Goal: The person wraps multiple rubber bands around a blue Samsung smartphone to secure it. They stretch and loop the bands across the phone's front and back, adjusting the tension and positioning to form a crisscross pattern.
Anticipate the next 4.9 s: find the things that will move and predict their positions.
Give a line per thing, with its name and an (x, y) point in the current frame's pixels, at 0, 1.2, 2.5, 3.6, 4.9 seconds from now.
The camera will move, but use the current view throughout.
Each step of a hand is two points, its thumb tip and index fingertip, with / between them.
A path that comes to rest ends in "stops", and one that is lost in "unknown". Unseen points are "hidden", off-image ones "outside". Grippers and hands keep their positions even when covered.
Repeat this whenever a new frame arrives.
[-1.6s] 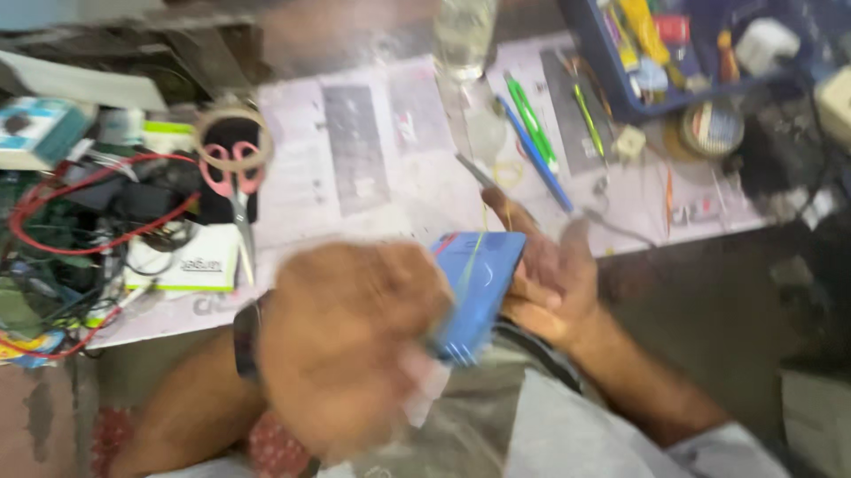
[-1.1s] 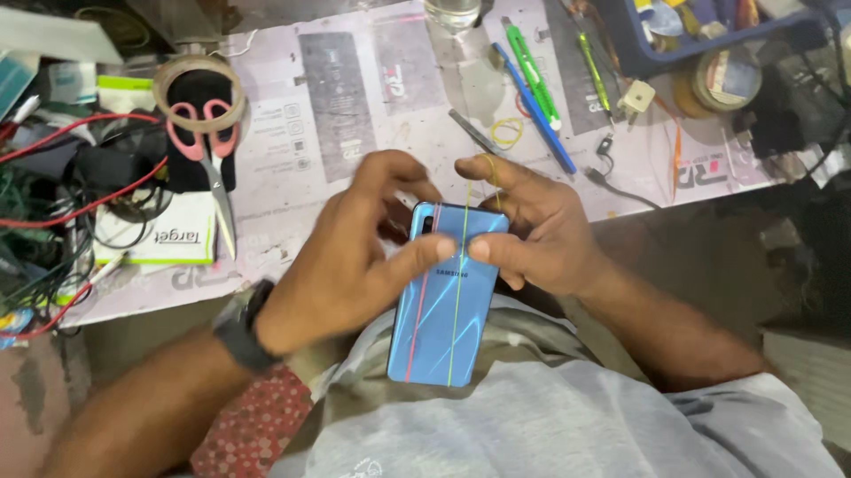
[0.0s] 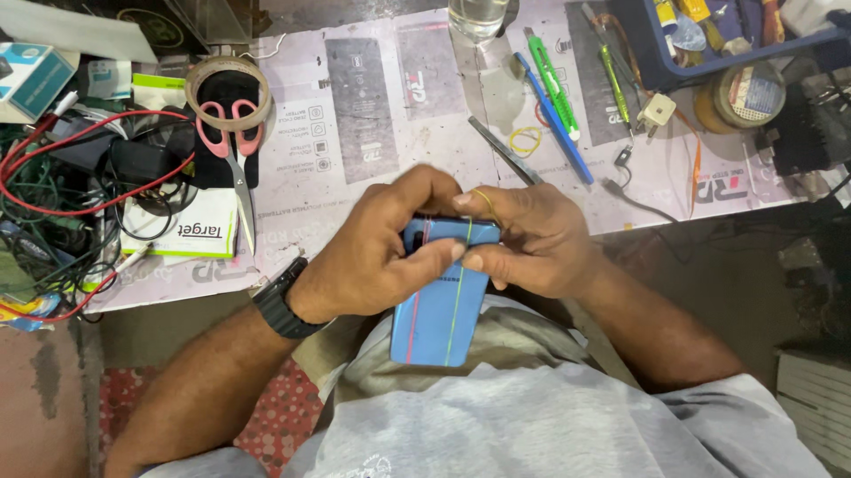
blue Samsung smartphone: (443, 292) (381, 152) (425, 203) (428, 201) (450, 191)
yellow rubber band: (460, 272) (387, 132) (439, 186) (439, 188) hidden
yellow rubber band: (525, 141) (525, 141) (525, 141) (525, 141) (453, 181)
left hand: (453, 244)/(465, 201) (301, 93)/(289, 57) (400, 165)/(399, 125) (403, 178)/(398, 130) (456, 196)/(450, 173)
right hand: (474, 261)/(464, 203) (460, 224)/(474, 204) (470, 227)/(460, 200) (477, 223)/(464, 197) (468, 185)/(467, 178)

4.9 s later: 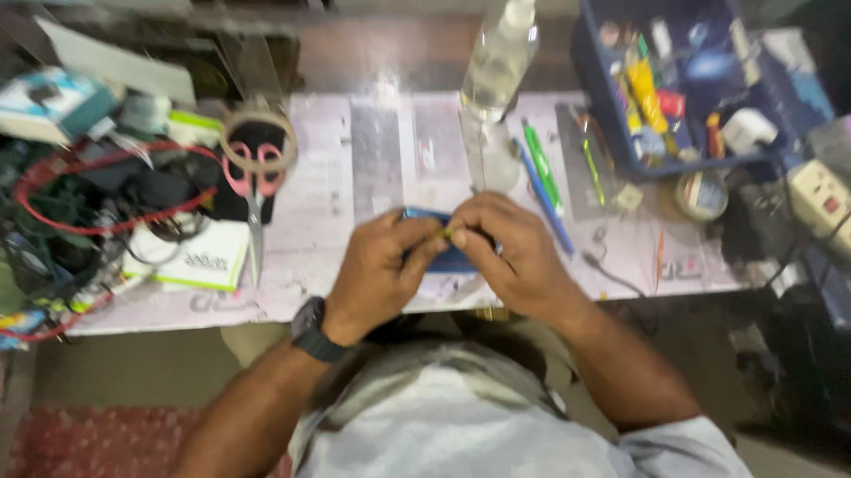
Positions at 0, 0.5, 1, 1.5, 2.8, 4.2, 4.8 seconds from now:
blue Samsung smartphone: (443, 242) (434, 213) (392, 191) (389, 197) (443, 366) (435, 365) (401, 293)
yellow rubber band: hidden hidden (390, 170) (389, 181) (443, 386) (433, 387) (406, 311)
yellow rubber band: (448, 232) (439, 250) (518, 224) (430, 191) (473, 340) (449, 356) (414, 296)
left hand: (448, 246)/(443, 227) (421, 232)/(429, 218) (352, 190)/(323, 156) (347, 197)/(319, 166) (402, 366)/(421, 309) (420, 378)/(462, 298) (386, 302)/(387, 270)
right hand: (459, 237)/(458, 232) (443, 258)/(440, 270) (488, 246)/(519, 188) (449, 267)/(427, 282) (489, 327)/(456, 232) (479, 366)/(404, 306) (491, 380)/(429, 334)

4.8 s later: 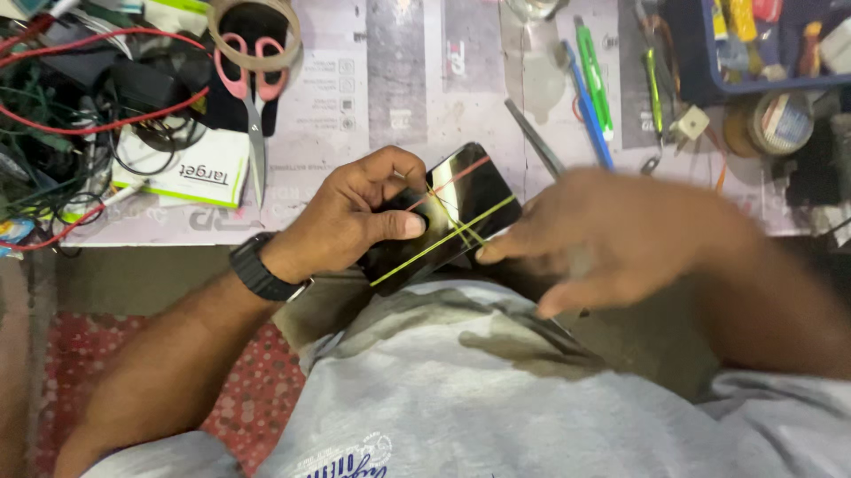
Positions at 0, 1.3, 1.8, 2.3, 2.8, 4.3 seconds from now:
blue Samsung smartphone: (439, 219) (452, 191) (450, 188) (452, 169) (479, 146) (462, 179)
yellow rubber band: (444, 239) (462, 190) (454, 195) (461, 177) (496, 158) hidden
yellow rubber band: (455, 223) (467, 165) (459, 162) (461, 142) (483, 125) (485, 153)
blue toothbrush: (589, 109) (589, 109) (589, 109) (611, 55) (615, 88) (615, 88)
green utility knife: (594, 80) (594, 80) (594, 80) (621, 39) (614, 71) (614, 71)
left hand: (422, 229)/(424, 192) (441, 183)/(449, 155) (439, 179)/(446, 145) (437, 169)/(444, 128) (483, 191)/(476, 168) (451, 161)/(481, 163)
right hand: (540, 321)/(472, 267) (445, 220)/(435, 200) (547, 130)/(563, 106) (589, 107)/(593, 108) (508, 163)/(508, 163) (487, 161)/(531, 85)

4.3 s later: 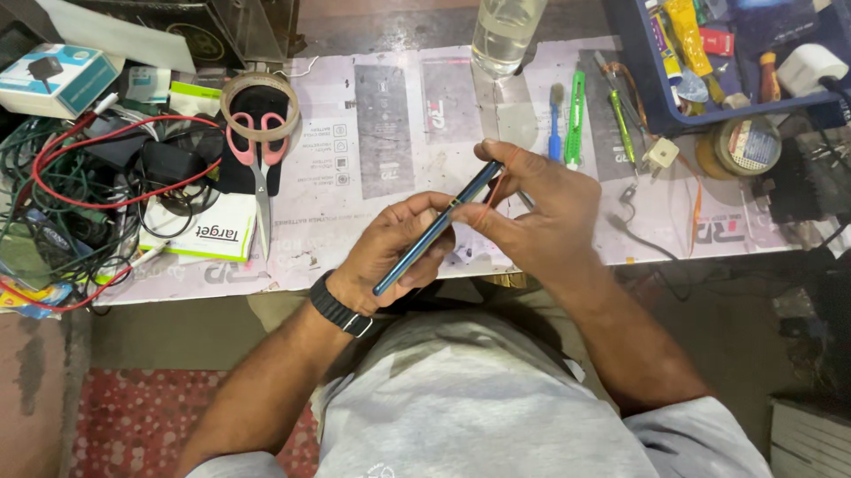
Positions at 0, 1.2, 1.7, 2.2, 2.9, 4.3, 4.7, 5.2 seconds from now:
blue Samsung smartphone: (437, 227) (455, 220) (448, 250) (454, 249) (450, 236) (450, 200) (375, 109) (489, 318)
yellow rubber band: hidden (460, 240) (449, 269) (455, 266) (453, 255) (455, 228) (387, 125) (494, 298)
yellow rubber band: (456, 203) (469, 200) (459, 234) (467, 232) (476, 211) (478, 178) (393, 77) (533, 319)
red rubber band: (495, 190) (522, 206) (507, 226) (502, 226) (514, 220) (455, 203) (382, 167) (479, 312)
left hand: (428, 211)/(457, 211) (434, 225)/(434, 192) (429, 261)/(452, 205) (429, 265)/(464, 192) (425, 247)/(433, 187) (407, 216)/(403, 183) (339, 127)/(326, 88) (434, 342)/(456, 331)
right hand: (456, 210)/(484, 145) (491, 221)/(507, 168) (478, 249)/(486, 201) (474, 248)/(483, 194) (498, 238)/(501, 185) (497, 250)/(497, 218) (539, 374)/(539, 355) (581, 285)/(484, 233)

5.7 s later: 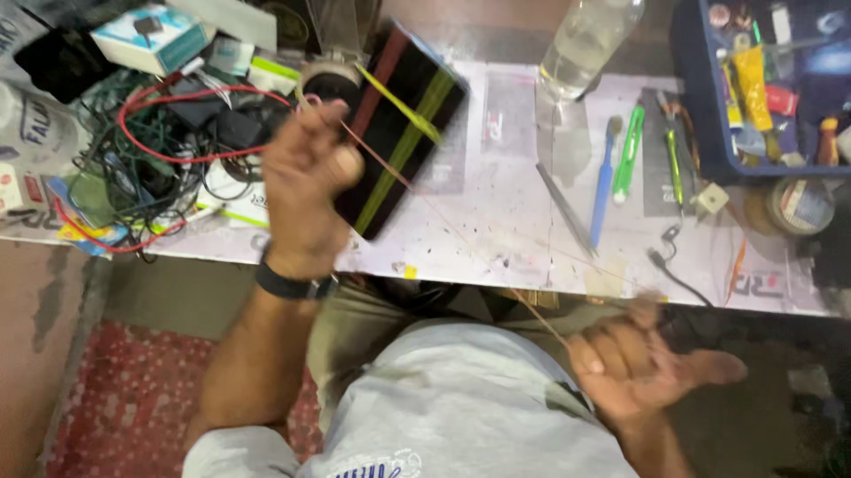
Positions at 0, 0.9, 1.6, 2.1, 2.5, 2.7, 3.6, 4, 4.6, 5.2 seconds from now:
blue Samsung smartphone: (392, 130) (502, 372) (465, 235) (486, 223) (484, 245) (490, 267) (475, 239) (498, 249) (491, 238) (475, 237)
yellow rubber band: (406, 149) (518, 353) (451, 208) (472, 207) (482, 222) (487, 245) (457, 242) (494, 251) (476, 242) (459, 243)
yellow rubber band: (399, 104) (548, 375) (474, 215) (494, 211) (507, 220) (524, 242) (475, 290) (519, 291) (498, 289) (478, 286)
red rubber band: (445, 223) (496, 374) (457, 261) (476, 256) (475, 248) (491, 268) (482, 248) (501, 247) (494, 238) (482, 234)
left hand: (355, 155)/(340, 104) (484, 380)/(527, 339) (435, 254)/(439, 195) (454, 252)/(449, 207) (463, 260)/(471, 228) (482, 274)/(488, 247) (469, 204)/(458, 155) (481, 265)/(464, 159) (465, 231)/(459, 156) (462, 206)/(454, 155)
right hand: (757, 371)/(641, 315) (585, 397)/(520, 317) (674, 358)/(580, 323) (639, 348)/(560, 301) (562, 289)/(604, 219) (499, 303)/(546, 213) (516, 237)/(520, 225) (514, 219)/(510, 209) (526, 221)/(525, 207) (515, 223)/(514, 209)

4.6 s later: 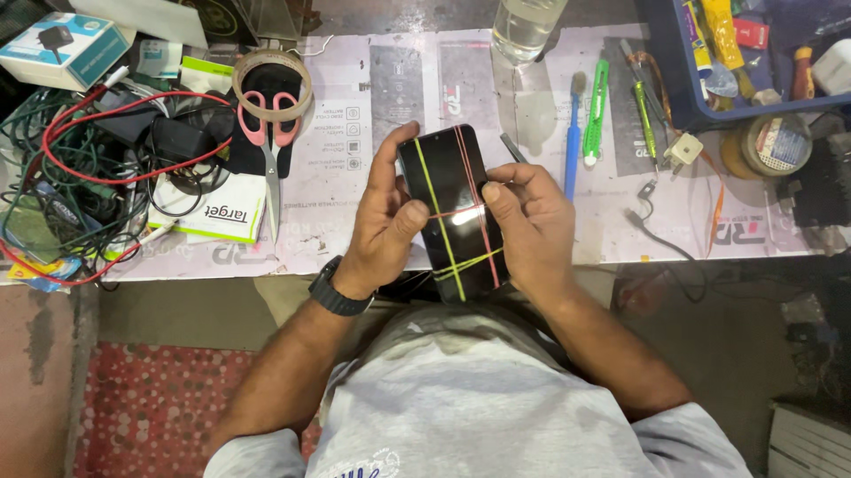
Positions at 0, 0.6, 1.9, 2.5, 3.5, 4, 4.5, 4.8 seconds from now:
blue Samsung smartphone: (455, 212) (440, 214) (440, 176) (435, 178) (343, 142) (361, 206) (379, 252) (400, 251)
yellow rubber band: (440, 219) (424, 222) (430, 174) (451, 168) (331, 147) (351, 204) (363, 249) (388, 252)
yellow rubber band: (468, 264) (449, 264) (457, 225) (441, 221) (368, 155) (381, 224) (392, 286) (411, 287)
red rubber band: (457, 212) (446, 210) (442, 180) (433, 173) (346, 150) (364, 204) (385, 250) (402, 250)
left hand: (424, 210)/(410, 131) (420, 184)/(406, 130) (421, 199)/(396, 156) (400, 187)/(395, 156) (359, 163)/(371, 132) (368, 232)/(372, 190) (378, 252)/(384, 228) (380, 240)/(391, 223)
right hand: (489, 190)/(487, 175) (479, 193)/(477, 179) (425, 236)/(471, 133) (458, 179)/(432, 172) (399, 182)/(394, 155) (402, 246)/(400, 207) (414, 285)/(415, 267) (425, 251)/(422, 245)

